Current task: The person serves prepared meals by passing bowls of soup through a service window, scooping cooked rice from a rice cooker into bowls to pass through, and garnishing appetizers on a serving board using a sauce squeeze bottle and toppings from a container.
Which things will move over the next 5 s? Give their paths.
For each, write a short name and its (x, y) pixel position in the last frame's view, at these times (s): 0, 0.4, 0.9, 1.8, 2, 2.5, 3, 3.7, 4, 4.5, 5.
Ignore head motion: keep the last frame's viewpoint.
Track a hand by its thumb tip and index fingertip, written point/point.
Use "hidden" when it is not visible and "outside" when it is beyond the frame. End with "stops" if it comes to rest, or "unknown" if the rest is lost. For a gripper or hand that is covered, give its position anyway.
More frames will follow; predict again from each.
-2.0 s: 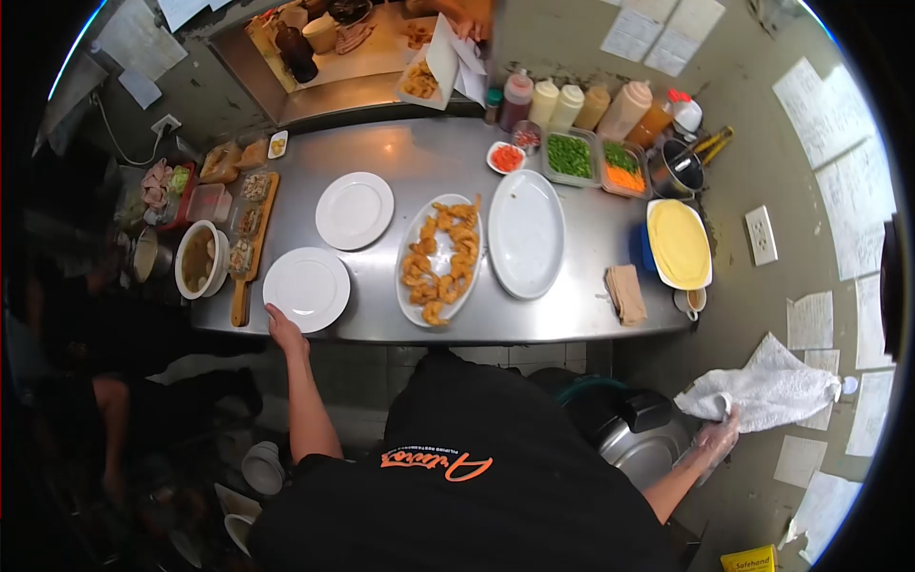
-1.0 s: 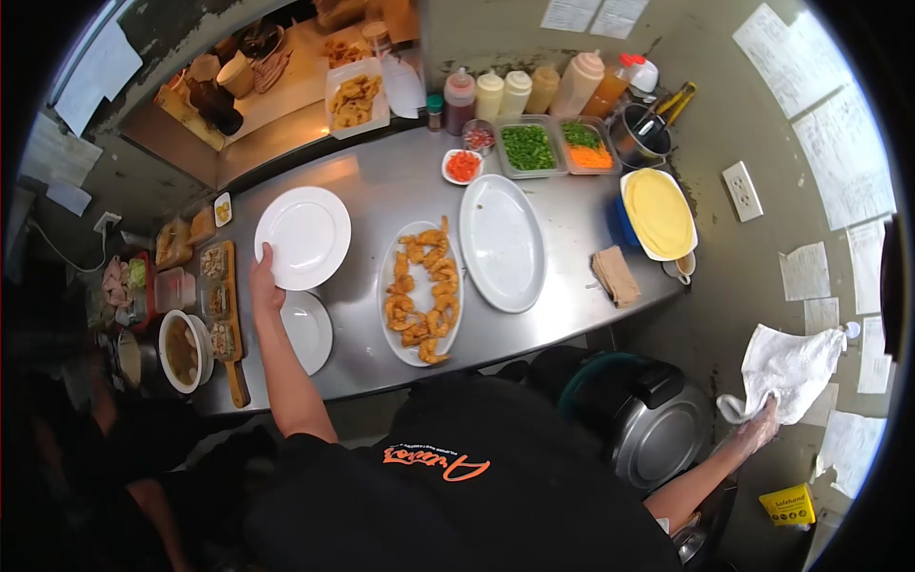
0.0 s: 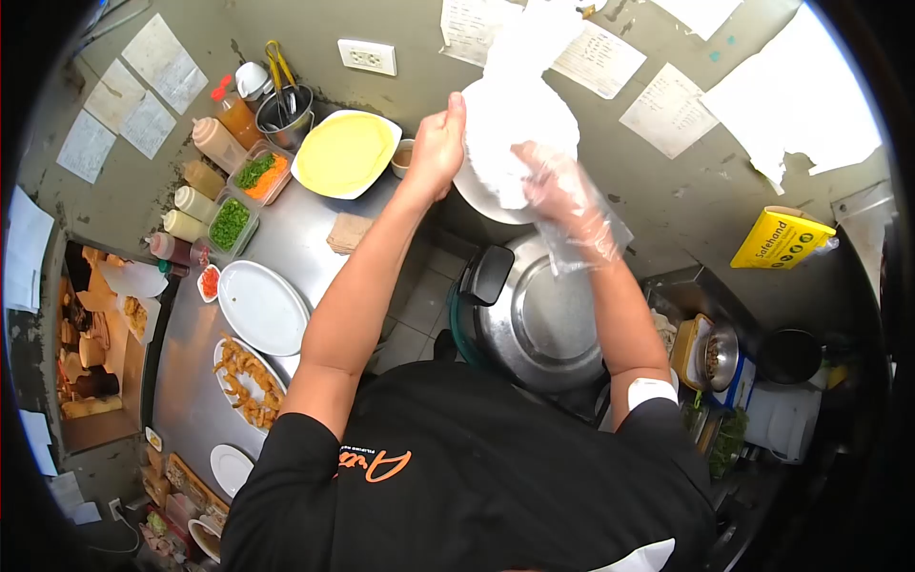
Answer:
round white plate: (512, 150) (435, 145) (287, 284) (133, 371) (130, 384) stops
round white plate: (233, 470) (233, 470) (233, 470) (226, 454) (219, 437) (215, 430) stops
white cloth towel: (518, 100) (575, 100) (474, 137) stops
white bowl of vegetable soup: hidden hidden hidden outside outside outside outside outside outside outside (237, 546)
left hand: (455, 88)/(484, 118) (361, 115)/(389, 119) (231, 295)/(259, 273) (228, 480)/(222, 485) (220, 465)/(215, 470) outside/(357, 571) outside outside outside outside outside
right hand: (515, 162)/(513, 133) (586, 175)/(582, 164) (338, 262)/(338, 260) (139, 367)/(139, 355) (152, 406)/(163, 399) (222, 466)/(217, 464) outside outside outside outside (211, 525)/(214, 524)

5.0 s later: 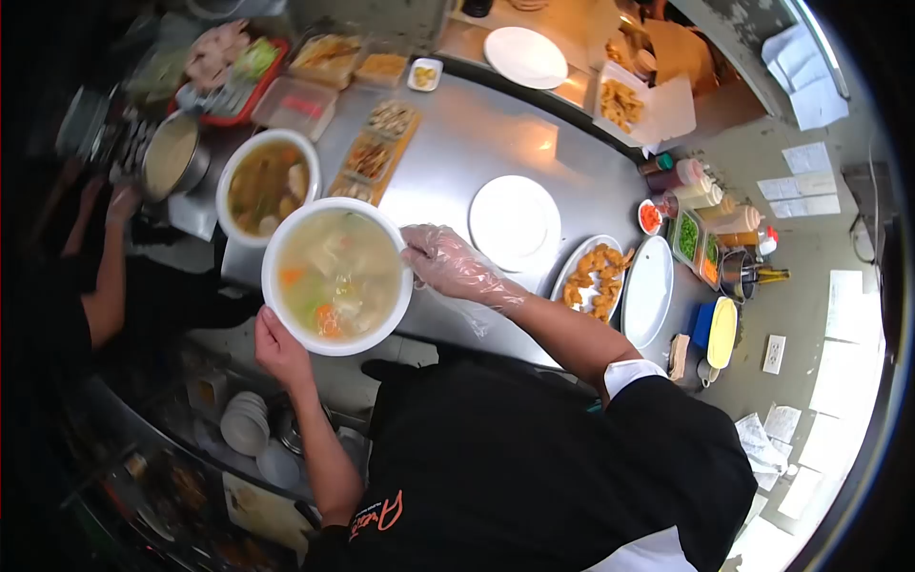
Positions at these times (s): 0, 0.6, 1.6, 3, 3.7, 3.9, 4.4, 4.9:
white bowl of vegetable soup: (337, 276) (504, 94) (521, 34) hidden hidden hidden hidden hidden
left hand: (267, 310)/(273, 303) (443, 74)/(444, 79) (475, 55)/(465, 38) (226, 550)/(235, 550) (297, 547)/(294, 540) (308, 540)/(307, 533) (255, 539)/(254, 531) (181, 540)/(179, 542)
right hand: (410, 253)/(404, 252) (562, 111)/(557, 108) (577, 85)/(573, 95) (234, 524)/(239, 521) (166, 500)/(165, 495) (172, 494)/(170, 492) (177, 492)/(174, 486) (150, 504)/(148, 500)

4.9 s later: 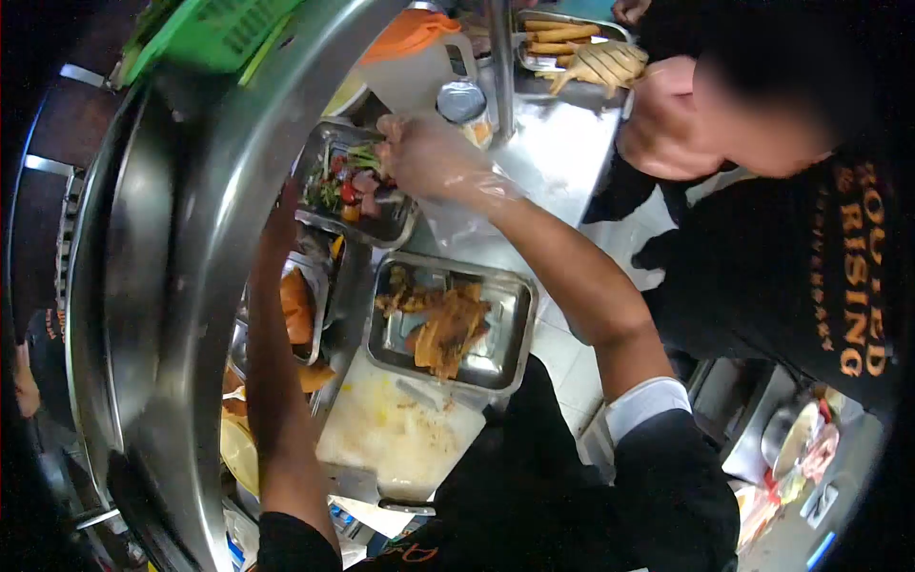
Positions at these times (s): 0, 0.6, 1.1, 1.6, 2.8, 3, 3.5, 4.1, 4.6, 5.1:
white bowl of vegetable soup: (346, 94) (346, 94) (345, 83) (339, 85) (305, 84) (298, 94) (311, 138) (292, 239) (288, 334) (325, 449)
left hand: (292, 190)/(287, 175) (273, 93)/(274, 105) (285, 79)/(297, 83) (286, 87)/(294, 88) (239, 107)/(248, 105) (236, 115)/(244, 114) (233, 146)/(247, 143) (232, 259)/(240, 250) (245, 276)/(244, 264) (270, 312)/(273, 302)
right hand: (391, 160)/(398, 151) (341, 128)/(337, 120) (368, 82)/(376, 83) (360, 96)/(369, 92) (319, 95)/(326, 88) (318, 95)/(326, 87) (337, 118)/(344, 106) (355, 177)/(375, 161) (383, 266)/(397, 265) (431, 414)/(450, 383)

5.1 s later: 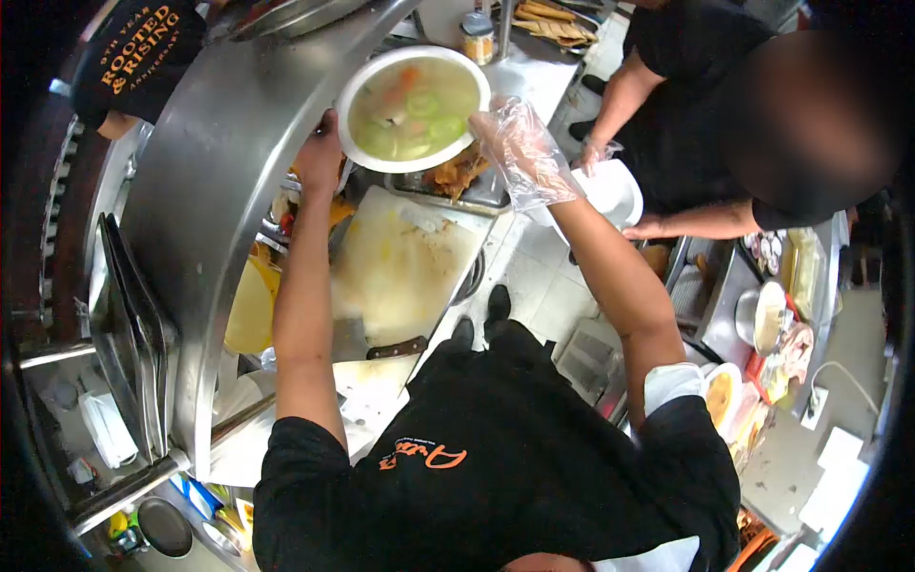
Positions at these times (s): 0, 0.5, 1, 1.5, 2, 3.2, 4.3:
white bowl of vegetable soup: (413, 109) (436, 174) (516, 247) (618, 353) (660, 437) (635, 563) (631, 566)
left hand: (335, 114)/(332, 116) (349, 155)/(350, 153) (419, 202)/(415, 192) (565, 277)/(560, 260) (659, 363)/(660, 348) (666, 529)/(665, 524) (657, 537)/(656, 535)
right hand: (476, 119)/(483, 121) (511, 207)/(509, 203) (581, 303)/(581, 288) (639, 420)/(637, 409) (645, 495)/(643, 485) outside outside

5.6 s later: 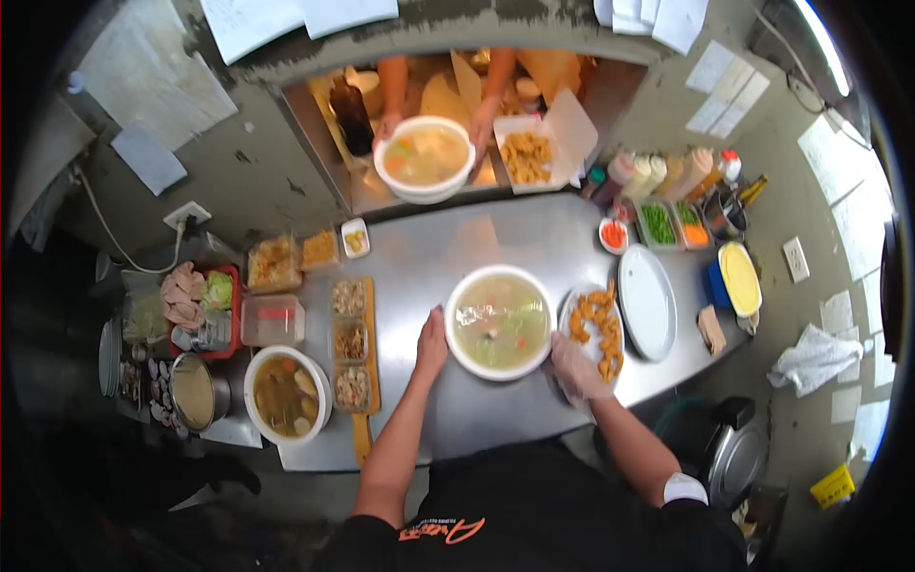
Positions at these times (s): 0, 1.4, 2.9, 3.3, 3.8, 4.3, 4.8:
round white plate: (499, 340) (477, 278) (435, 196) stops
white bowl of vegetable soup: (499, 322) (470, 256) (451, 160) stops
white paper order ticket: (681, 21) (681, 21) (681, 21) (681, 21) (681, 1) (678, 8) (678, 8)
left hand: (434, 310)/(441, 306) (410, 254)/(424, 259) (475, 38)/(479, 39) outside outside outside (203, 32)/(202, 46)
right hand: (549, 347)/(553, 345) (528, 250)/(522, 243) (502, 247)/(492, 259) (719, 31)/(707, 36) (694, 11)/(689, 11) (714, 56)/(701, 55) (620, 172)/(620, 170)

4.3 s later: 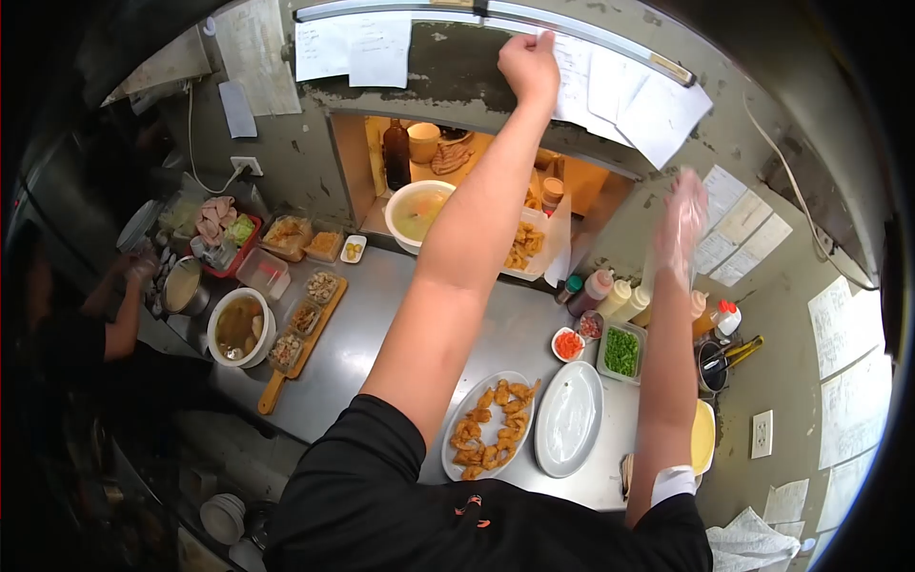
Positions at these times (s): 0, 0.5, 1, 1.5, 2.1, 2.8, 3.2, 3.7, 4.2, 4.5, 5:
handwritten paper order ticket: (323, 49) (320, 49) (254, 127) hidden hidden hidden hidden hidden hidden hidden hidden
left hand: (553, 34)/(547, 47) (289, 55)/(291, 60) (232, 150)/(224, 143) unknown
right hand: (689, 172)/(685, 173) (507, 253)/(521, 256) (266, 198)/(263, 149) unknown

